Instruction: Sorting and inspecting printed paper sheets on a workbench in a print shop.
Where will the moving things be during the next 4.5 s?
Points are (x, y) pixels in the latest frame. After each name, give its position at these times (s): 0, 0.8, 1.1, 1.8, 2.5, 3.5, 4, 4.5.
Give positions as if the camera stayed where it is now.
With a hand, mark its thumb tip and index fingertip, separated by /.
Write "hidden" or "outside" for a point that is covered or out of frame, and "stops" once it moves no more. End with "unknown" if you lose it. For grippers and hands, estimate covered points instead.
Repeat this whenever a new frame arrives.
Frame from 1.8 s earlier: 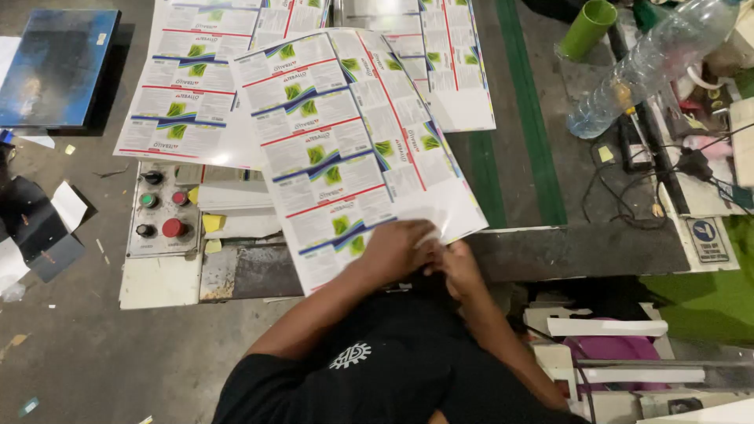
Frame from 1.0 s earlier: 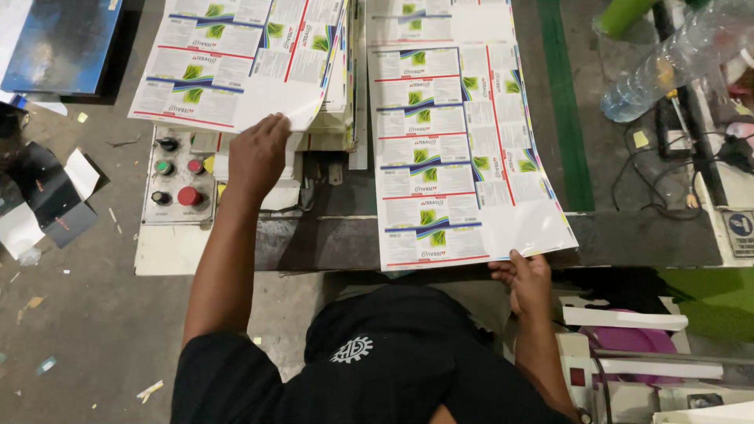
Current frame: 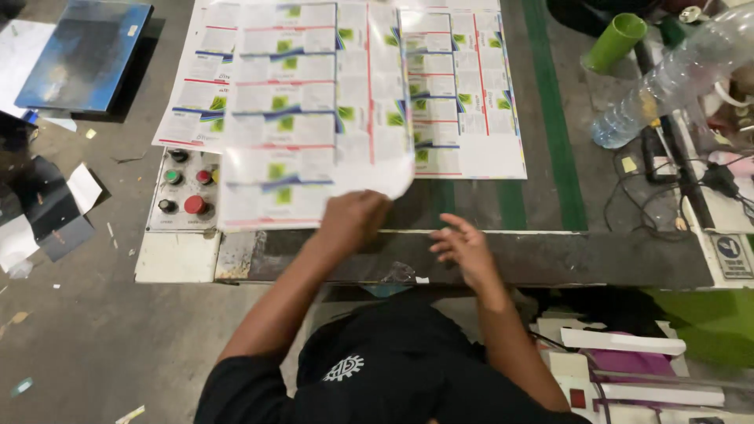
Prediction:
printed label sheet: (318, 112) (431, 172) (467, 173) (451, 133) (434, 51) (434, 51) (434, 51) hidden
printed label sheet: (200, 77) (200, 77) (264, 82) (265, 88) (351, 141) (467, 177) (456, 150) outside
printed label sheet: hidden hidden hidden hidden (218, 93) (265, 91) (275, 90) (250, 69)
left hand: (386, 207)/(382, 206) (339, 185)/(321, 136) (296, 157)/(299, 148) (289, 141)/(288, 142) (424, 247)/(428, 226) (307, 155)/(307, 148) (313, 168)/(316, 166) (290, 139)/(291, 135)
right hand: (448, 231)/(446, 216) (510, 258)/(506, 255) (530, 268)/(527, 262) (505, 207)/(501, 203) (443, 236)/(430, 237) (552, 264)/(550, 257) (523, 231)/(520, 225) (488, 217)/(489, 207)

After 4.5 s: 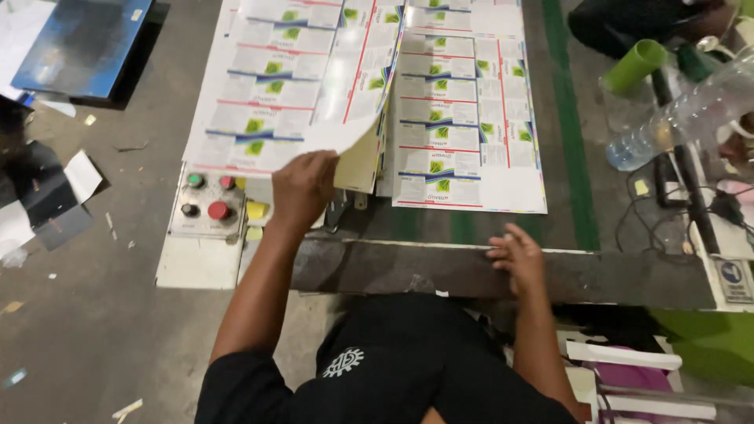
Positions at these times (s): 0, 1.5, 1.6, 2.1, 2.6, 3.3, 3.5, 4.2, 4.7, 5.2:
printed label sheet: (295, 85) (490, 129) (493, 137) (464, 123) (461, 19) (461, 19) (461, 19) (461, 19) (461, 19) hidden
printed label sheet: hidden (303, 58) (298, 57) (305, 58) (286, 22) outside (340, 26) (510, 77) (537, 26) outside
printed label sheet: hidden hidden hidden hidden hidden (218, 19) (218, 19) (345, 25) (368, 21) outside
left hand: (332, 159)/(333, 155) (338, 160)/(340, 140) (333, 156)/(336, 143) (326, 162)/(328, 161) (337, 150)/(335, 149) (380, 160)/(379, 155) (410, 202)/(414, 185) (362, 164)/(360, 145) (358, 154)/(355, 150) (391, 151)/(393, 142)
right hand: (512, 233)/(512, 222) (544, 230)/(546, 227) (546, 238)/(548, 233) (506, 213)/(504, 211) (493, 210)/(498, 203) (406, 184)/(403, 165) (430, 185)/(429, 185) (546, 223)/(543, 218) (523, 181)/(519, 178) (496, 176)/(492, 168)

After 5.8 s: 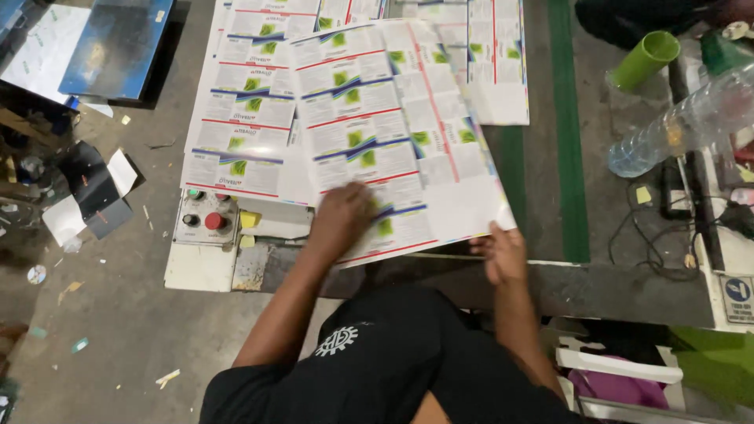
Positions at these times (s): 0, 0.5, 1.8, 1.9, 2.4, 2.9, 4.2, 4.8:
printed label sheet: (395, 141) (498, 152) (468, 71) (482, 49) (482, 49) (482, 49) hidden hidden
printed label sheet: (253, 104) (253, 104) (291, 72) (302, 68) (386, 131) (477, 136) (473, 59) (473, 59)
printed label sheet: hidden hidden hidden hidden (300, 78) (300, 78) (331, 91) (401, 132)
left hand: (372, 214)/(369, 197) (323, 205)/(321, 183) (280, 162)/(277, 157) (313, 176)/(314, 168) (450, 234)/(446, 228) (334, 199)/(330, 170) (383, 199)/(387, 191) (352, 212)/(344, 184)
right hand: (494, 223)/(490, 220) (564, 252)/(564, 244) (514, 172)/(516, 162) (497, 186)/(498, 176) (430, 232)/(428, 223) (515, 234)/(513, 226) (435, 216)/(430, 205) (502, 221)/(500, 213)

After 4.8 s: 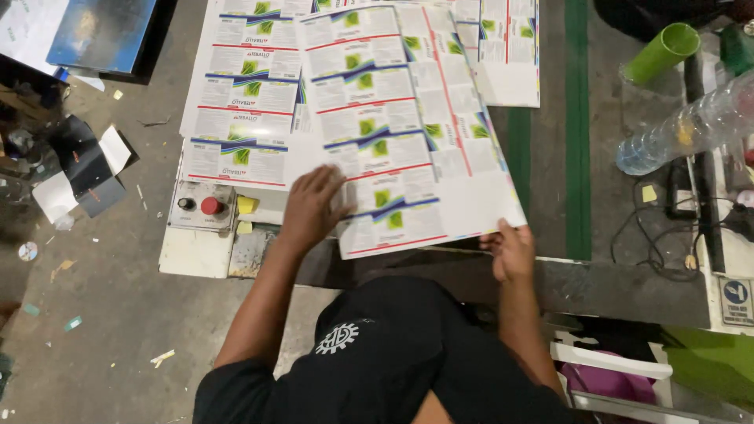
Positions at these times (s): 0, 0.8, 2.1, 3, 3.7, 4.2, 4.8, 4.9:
printed label sheet: (403, 130) (480, 142) (513, 55) (513, 55) hidden hidden hidden hidden
printed label sheet: (259, 92) (302, 76) (414, 134) (482, 157) (475, 22) stops
printed label sheet: hidden hidden (278, 63) (278, 63) (293, 62) (381, 120) (484, 150) (482, 158)
printed label sheet: hidden hidden hidden hidden hidden (258, 80) (308, 70) (305, 73)
left hand: (351, 208)/(343, 179) (309, 175)/(311, 164) (378, 191)/(378, 178) (325, 148)/(318, 126) (326, 133)/(311, 139) (441, 230)/(443, 217) (326, 158)/(331, 137) (320, 152)/(324, 139)
right hand: (502, 221)/(501, 213) (542, 242)/(541, 238) (481, 216)/(477, 210) (519, 253)/(514, 249) (506, 215)/(512, 203) (454, 203)/(445, 199) (525, 239)/(531, 229) (525, 245)/(529, 237)

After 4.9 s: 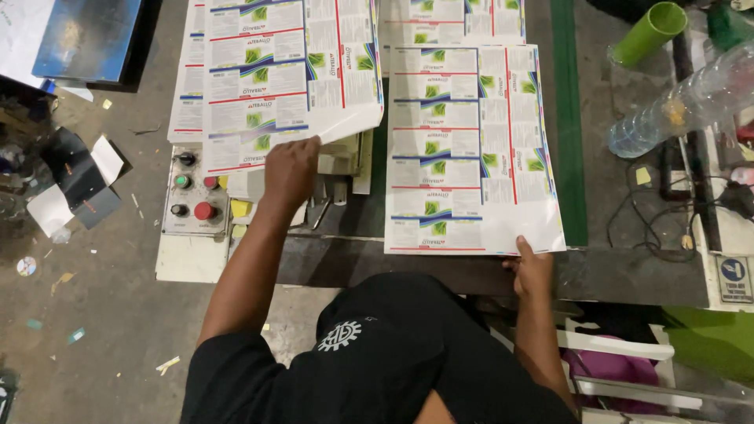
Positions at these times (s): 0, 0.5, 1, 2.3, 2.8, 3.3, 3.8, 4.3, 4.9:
printed label sheet: (469, 150) (455, 146) (447, 11) (447, 11) (447, 11) (447, 11) hidden hidden hidden
printed label sheet: (292, 73) (291, 85) (290, 86) (464, 155) (452, 145) (450, 101) (416, 62) stops
printed label sheet: (188, 71) (188, 71) (188, 71) (188, 71) (267, 72) (264, 62) (297, 104) (330, 152) (422, 160)
left hand: (312, 152)/(316, 139) (308, 153)/(308, 149) (321, 164)/(324, 154) (312, 148)/(310, 127) (303, 146)/(300, 147) (285, 119)/(279, 121) (369, 183)/(371, 181) (386, 245)/(386, 225) (308, 174)/(287, 134)
right hand: (520, 237)/(525, 229) (503, 233)/(505, 225) (494, 203)/(491, 199) (538, 242)/(536, 237) (511, 236)/(510, 230) (511, 186)/(508, 183) (452, 219)/(449, 207) (441, 222)/(436, 218) (515, 259)/(517, 251)

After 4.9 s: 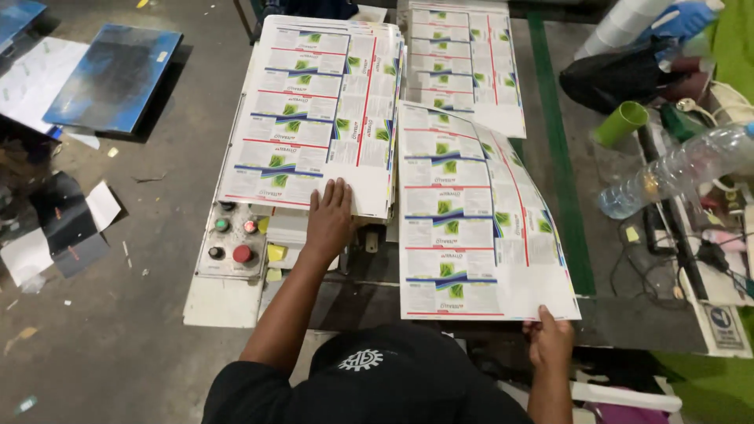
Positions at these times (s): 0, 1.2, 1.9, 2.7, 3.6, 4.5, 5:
printed label sheet: (481, 212) (499, 149) (504, 66) (504, 66) hidden hidden hidden
printed label sheet: (316, 118) (373, 113) (387, 82) (533, 133) (536, 72) stops
printed label sheet: hidden hidden hidden (352, 122) (356, 123) (481, 186) (490, 186)
printed label sheet: hidden hidden hidden hidden hidden (336, 103) (344, 120)
left hand: (361, 221)/(346, 185) (342, 202)/(343, 198) (354, 177)/(357, 168) (391, 225)/(379, 179) (365, 211)/(367, 200) (379, 193)/(355, 154) (357, 175)/(358, 172)
right hand: (543, 306)/(544, 299) (530, 228)/(526, 221) (505, 190)/(501, 185) (549, 254)/(543, 255) (520, 212)/(520, 205) (549, 276)/(548, 270) (542, 280)/(541, 270)

